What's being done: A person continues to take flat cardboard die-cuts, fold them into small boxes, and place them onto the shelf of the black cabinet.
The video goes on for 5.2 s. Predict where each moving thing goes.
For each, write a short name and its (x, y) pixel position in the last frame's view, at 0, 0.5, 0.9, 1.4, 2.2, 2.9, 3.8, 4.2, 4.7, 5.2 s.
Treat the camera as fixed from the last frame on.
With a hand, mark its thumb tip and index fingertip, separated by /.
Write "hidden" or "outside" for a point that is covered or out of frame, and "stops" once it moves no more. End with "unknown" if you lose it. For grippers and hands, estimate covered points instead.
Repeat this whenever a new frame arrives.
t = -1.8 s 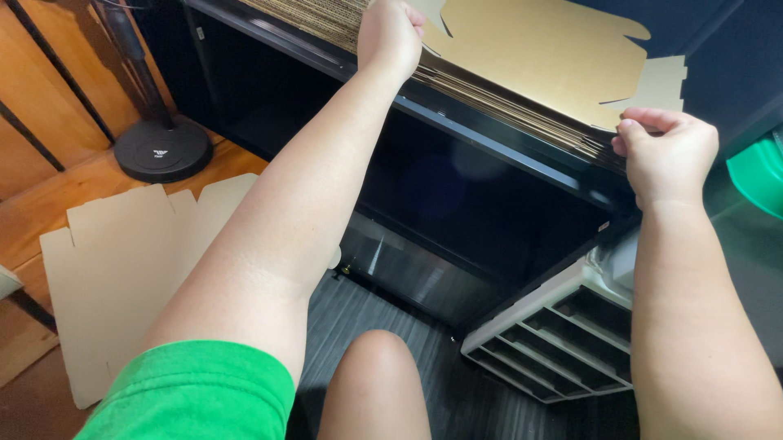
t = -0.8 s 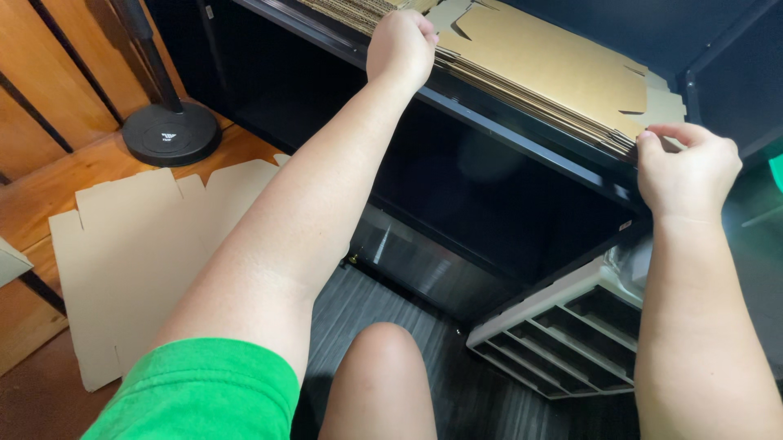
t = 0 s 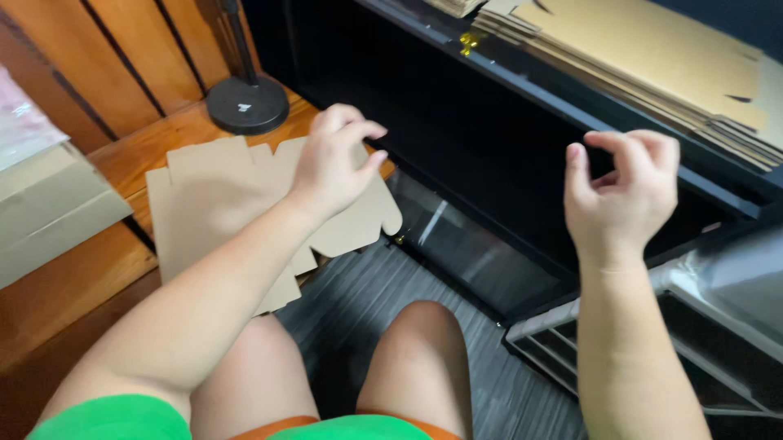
brown cardboard die-cut: (251, 202) (251, 202) (251, 202) (251, 202) (251, 202) (251, 202) (232, 207) (211, 206) (182, 210) (160, 216)
left hand: (381, 153)/(382, 135) (194, 246)/(188, 239) (188, 254)/(183, 250) (187, 256)/(178, 248) (184, 256)/(178, 248) (185, 256)/(178, 248) (188, 255)/(180, 247) (191, 254)/(184, 247) (64, 216)/(130, 212) (132, 231)/(126, 213)
right hand: (580, 141)/(590, 137) (416, 204)/(417, 197) (399, 221)/(412, 221) (395, 222)/(407, 214) (389, 225)/(403, 215) (392, 223)/(401, 213) (394, 219)/(402, 209) (342, 199)/(369, 170) (277, 274)/(280, 241) (281, 278)/(292, 263)

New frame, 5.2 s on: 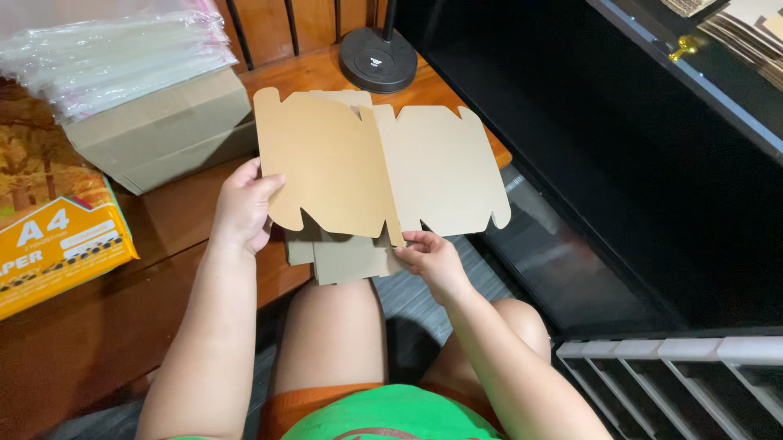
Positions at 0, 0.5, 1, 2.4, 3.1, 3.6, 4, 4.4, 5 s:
brown cardboard die-cut: (349, 174) (369, 166) (389, 179) (408, 184) (489, 182) outside outside outside outside
left hand: (285, 176)/(278, 155) (307, 177)/(298, 164) (388, 222)/(376, 212) (335, 217)/(325, 189) (372, 219)/(372, 172) (678, 161)/(701, 92) outside outside outside
right hand: (397, 251)/(405, 237) (469, 201)/(444, 198) (441, 218)/(436, 220) (463, 242)/(479, 208) (545, 276)/(574, 225) outside outside outside outside

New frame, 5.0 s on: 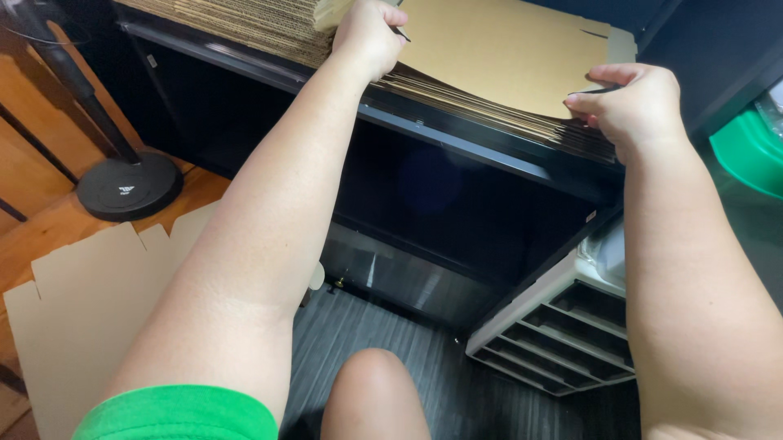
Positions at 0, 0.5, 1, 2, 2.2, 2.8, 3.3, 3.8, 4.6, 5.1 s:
brown cardboard die-cut: (504, 51) (493, 67) (490, 69) (474, 86) (474, 86) hidden hidden hidden hidden hidden
brown cardboard die-cut: (104, 299) (104, 299) (104, 299) (104, 299) (104, 299) (104, 299) (104, 299) (104, 299) (104, 299) (119, 321)
left hand: (403, 38)/(406, 18) (399, 56)/(400, 41) (406, 66)/(397, 50) (152, 224)/(138, 208) (67, 337)/(50, 331) (45, 397)/(25, 394) (46, 397)/(23, 391) (44, 398)/(22, 391) (50, 397)/(23, 391) (51, 397)/(24, 389)
right hand: (564, 102)/(587, 74) (553, 114)/(574, 90) (555, 115)/(577, 98) (404, 193)/(405, 183) (356, 257)/(357, 246) (307, 277)/(332, 259) (309, 275)/(325, 259) (310, 276)/(324, 259) (308, 278)/(321, 261) (304, 268)/(311, 249)

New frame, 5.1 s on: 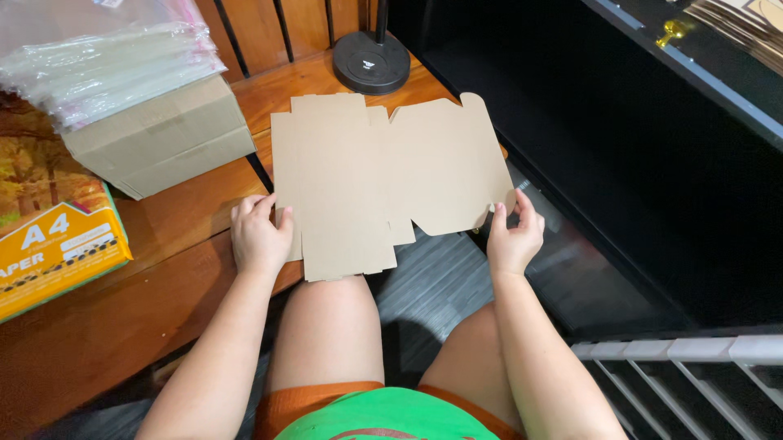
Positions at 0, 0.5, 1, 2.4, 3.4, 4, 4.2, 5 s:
brown cardboard die-cut: (383, 180) (382, 178) (395, 174) (386, 181) (384, 181) (415, 169) (485, 160) outside
left hand: (287, 212)/(273, 198) (290, 213)/(276, 198) (298, 210)/(292, 200) (311, 211)/(311, 209) (315, 216)/(301, 203) (319, 217)/(300, 188) (361, 210)/(344, 170) outside
right hand: (501, 204)/(519, 189) (417, 201)/(437, 186) (451, 189)/(460, 177) (450, 212)/(448, 207) (444, 211)/(444, 214) (504, 222)/(519, 215) (589, 246)/(612, 236) outside

